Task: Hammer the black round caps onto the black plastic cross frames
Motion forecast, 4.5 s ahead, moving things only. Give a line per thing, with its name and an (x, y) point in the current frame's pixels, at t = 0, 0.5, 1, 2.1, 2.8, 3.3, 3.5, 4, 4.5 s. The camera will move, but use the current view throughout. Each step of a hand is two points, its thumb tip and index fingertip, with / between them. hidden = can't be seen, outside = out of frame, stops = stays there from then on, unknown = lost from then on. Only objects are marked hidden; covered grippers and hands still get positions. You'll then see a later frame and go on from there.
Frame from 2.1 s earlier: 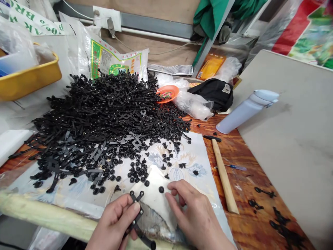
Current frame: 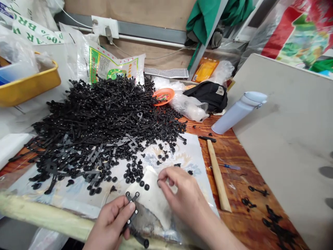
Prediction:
black plastic cross frame: (131, 215) (141, 229) (146, 223) (154, 219) (154, 222) (152, 220) (153, 221) (151, 218) (155, 219)
wooden-handled hammer: (216, 169) (214, 163) (245, 179) (215, 192) (201, 214) (201, 214) (192, 217) (203, 202) (209, 208)
left hand: (137, 200)/(128, 219) (149, 210)/(136, 229) (155, 207)/(144, 221) (162, 204)/(150, 218) (160, 203)/(146, 223) (158, 202)/(145, 222) (159, 202)/(146, 223) (159, 201)/(146, 221) (165, 202)/(150, 219)
right hand: (164, 181)/(159, 183) (204, 164)/(211, 157) (231, 170)/(228, 160) (211, 199)/(200, 193) (204, 226)/(193, 196) (212, 231)/(196, 199) (206, 230)/(190, 199) (210, 214)/(197, 187) (216, 219)/(203, 192)

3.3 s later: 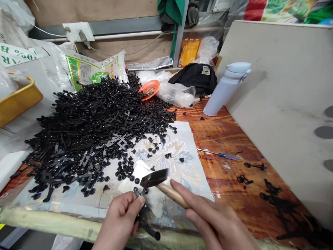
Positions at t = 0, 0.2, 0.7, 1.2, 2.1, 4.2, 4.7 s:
black plastic cross frame: (140, 212) (141, 212) (138, 210) (140, 210) (140, 214) (127, 218) (127, 213)
wooden-handled hammer: (180, 199) (172, 202) (186, 186) (195, 191) (173, 204) (167, 172) (149, 180)
black round cap: (146, 190) (146, 190) (146, 190) (146, 190) hidden (150, 215) (147, 210)
black round cap: (151, 176) (151, 176) (151, 176) (151, 176) (151, 176) (151, 176) (147, 187)
left hand: (146, 194)/(134, 214) (146, 194)/(135, 215) (146, 193)/(135, 214) (149, 193)/(136, 211) (146, 194)/(134, 215) (137, 207)/(137, 217) (138, 196)/(136, 208)
right hand: (193, 214)/(175, 186) (189, 214)/(170, 187) (194, 198)/(179, 174) (200, 203)/(186, 178) (186, 215)/(168, 188) (160, 183)/(158, 179) (150, 191)/(152, 192)

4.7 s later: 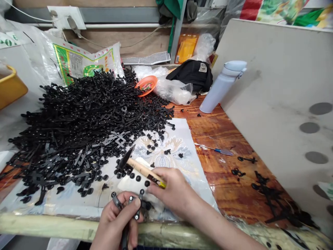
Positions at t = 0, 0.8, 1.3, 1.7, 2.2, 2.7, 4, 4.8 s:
black plastic cross frame: (130, 210) (139, 201) (134, 202) (135, 200) (134, 200) (158, 234) (130, 212) (134, 211)
wooden-handled hammer: (151, 176) (177, 174) (188, 195) (174, 196) (184, 177) (152, 186) (171, 165) (172, 190)
black round cap: (148, 206) (154, 194) (152, 195) (152, 194) (152, 194) (174, 232) (144, 227) (146, 228)
black round cap: (147, 183) (147, 183) (147, 183) (147, 183) (147, 183) (174, 238) (132, 238) (133, 240)
left hand: (141, 193)/(138, 205) (150, 186)/(145, 199) (146, 186)/(143, 198) (146, 184)/(143, 195) (146, 183)/(143, 196) outside/(158, 243) (132, 196)/(133, 201) (139, 196)/(136, 204)
right hand: (151, 187)/(154, 189) (179, 178)/(180, 194) (192, 205)/(176, 177) (188, 208)/(170, 181) (185, 184)/(172, 173) (144, 207)/(150, 206) (168, 167)/(168, 178) (182, 199)/(167, 176)

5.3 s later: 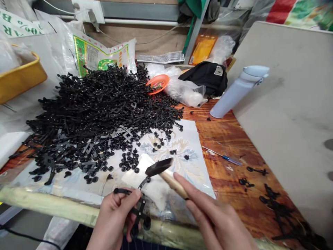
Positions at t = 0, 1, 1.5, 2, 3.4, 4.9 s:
wooden-handled hammer: (181, 190) (153, 172) (152, 172) (174, 188) (152, 172) (174, 192)
left hand: (143, 188)/(141, 201) (143, 189)/(135, 203) (146, 190)/(139, 198) (145, 189)/(142, 199) (142, 189)/(134, 205) (145, 188)/(142, 202)
right hand: (190, 207)/(177, 176) (155, 181)/(151, 183) (154, 180)/(150, 182) (182, 195)/(168, 172) (155, 180)/(149, 179) (186, 201)/(172, 178)

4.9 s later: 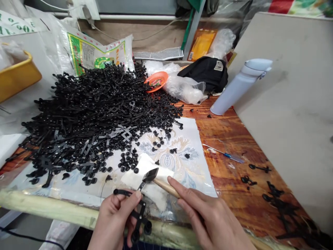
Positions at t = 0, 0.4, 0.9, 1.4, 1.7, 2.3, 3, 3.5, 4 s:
black plastic cross frame: (136, 206) (136, 207) (136, 206) (133, 205) (118, 203) (139, 202) (144, 196) stops
wooden-handled hammer: (174, 192) (174, 195) (183, 189) (181, 172) (142, 171) (177, 170) (183, 179) (181, 186) (180, 187)
black round cap: hidden hidden (148, 179) (149, 186) (137, 193) hidden hidden hidden hidden
left hand: (144, 189)/(141, 204) (143, 190)/(140, 207) (143, 189)/(139, 207) (138, 193)/(132, 212) (124, 196)/(119, 208) (144, 191)/(137, 206) (150, 186)/(140, 204) (150, 185)/(136, 202) (149, 186)/(137, 200)
right hand: (187, 202)/(171, 178) (189, 206)/(171, 180) (189, 200)/(173, 175) (170, 176)/(167, 176) (141, 175)/(138, 178) (177, 175)/(178, 187) (184, 182)/(187, 198) (188, 194)/(173, 171) (192, 202)/(177, 173)

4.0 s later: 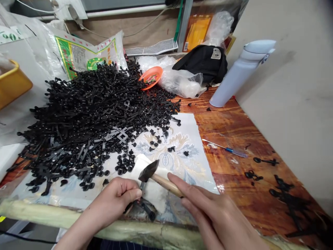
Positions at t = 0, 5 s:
wooden-handled hammer: (176, 190) (187, 146)
right hand: (190, 206)/(172, 175) (126, 157)/(127, 162)

